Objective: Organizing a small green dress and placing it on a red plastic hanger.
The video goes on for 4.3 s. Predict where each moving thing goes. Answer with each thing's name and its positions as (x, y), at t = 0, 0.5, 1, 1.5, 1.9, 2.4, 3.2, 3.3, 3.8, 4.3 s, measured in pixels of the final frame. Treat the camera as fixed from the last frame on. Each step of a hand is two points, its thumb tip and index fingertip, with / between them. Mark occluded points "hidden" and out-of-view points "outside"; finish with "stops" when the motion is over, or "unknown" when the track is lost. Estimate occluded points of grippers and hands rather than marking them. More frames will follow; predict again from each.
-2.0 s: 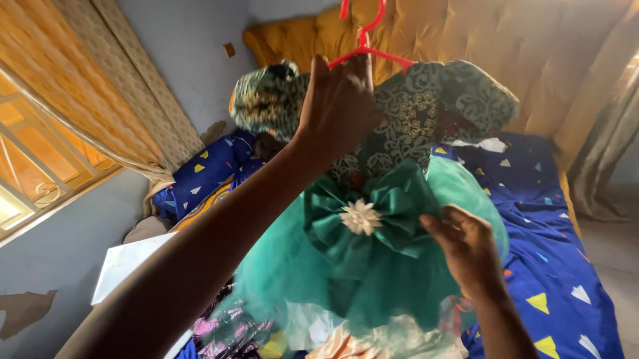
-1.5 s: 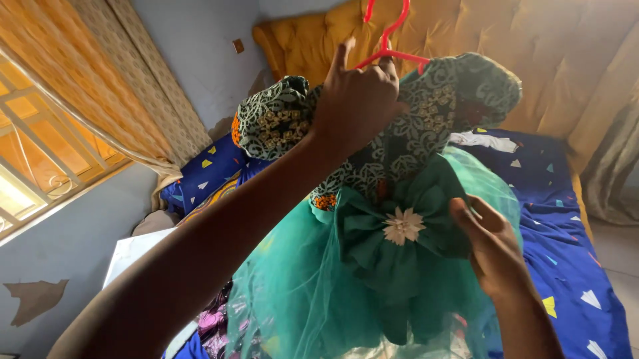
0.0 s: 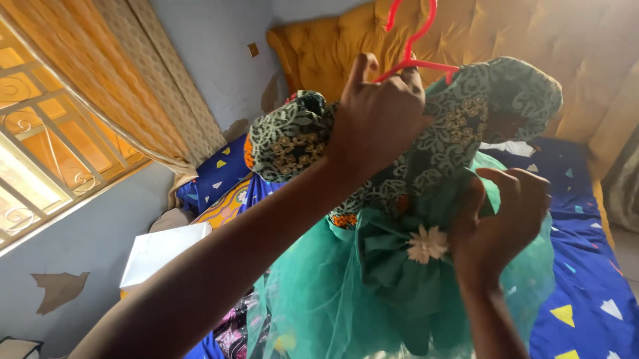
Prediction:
small green tulle dress: (401, 211) (406, 213) (403, 209) (397, 205) (392, 206) (392, 204) (389, 193) (387, 195) (393, 202) (394, 208)
red plastic hanger: (409, 60) (411, 59) (411, 53) (407, 46) (401, 43) (401, 38) (403, 38) (402, 40) (406, 48) (414, 50)
left hand: (434, 118)/(406, 69) (430, 110)/(407, 99) (427, 97)/(406, 94) (420, 98)/(400, 83) (416, 89)/(394, 79) (422, 93)/(395, 63) (422, 96)/(397, 71) (421, 95)/(399, 71) (423, 112)/(398, 74) (431, 110)/(406, 79)
right hand: (465, 182)/(466, 181) (368, 226)/(378, 205) (363, 239)/(384, 221) (434, 254)/(437, 213) (505, 132)/(448, 122) (497, 151)/(453, 165) (391, 273)/(390, 239) (391, 292)/(390, 266) (447, 316)/(452, 302) (415, 227)/(410, 220)

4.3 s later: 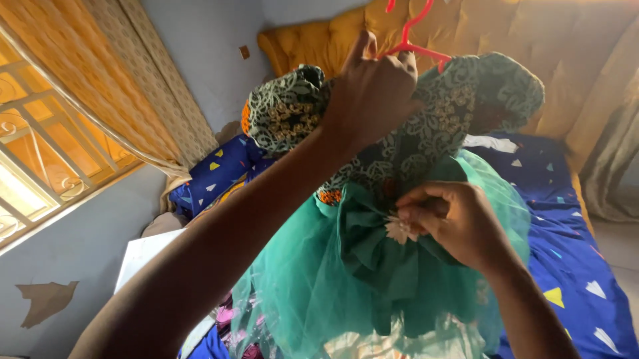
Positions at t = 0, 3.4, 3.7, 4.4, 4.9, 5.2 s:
small green tulle dress: (387, 197) (389, 184) (387, 191) (410, 186) (384, 214) (385, 248)
red plastic hanger: (405, 45) (363, 32) (359, 49) (344, 57) (284, 122) (272, 151)
left hand: (421, 103)/(398, 73) (392, 88)/(360, 48) (382, 94)/(353, 55) (403, 72)/(350, 107) (320, 99)/(297, 120) (298, 146)/(290, 165)

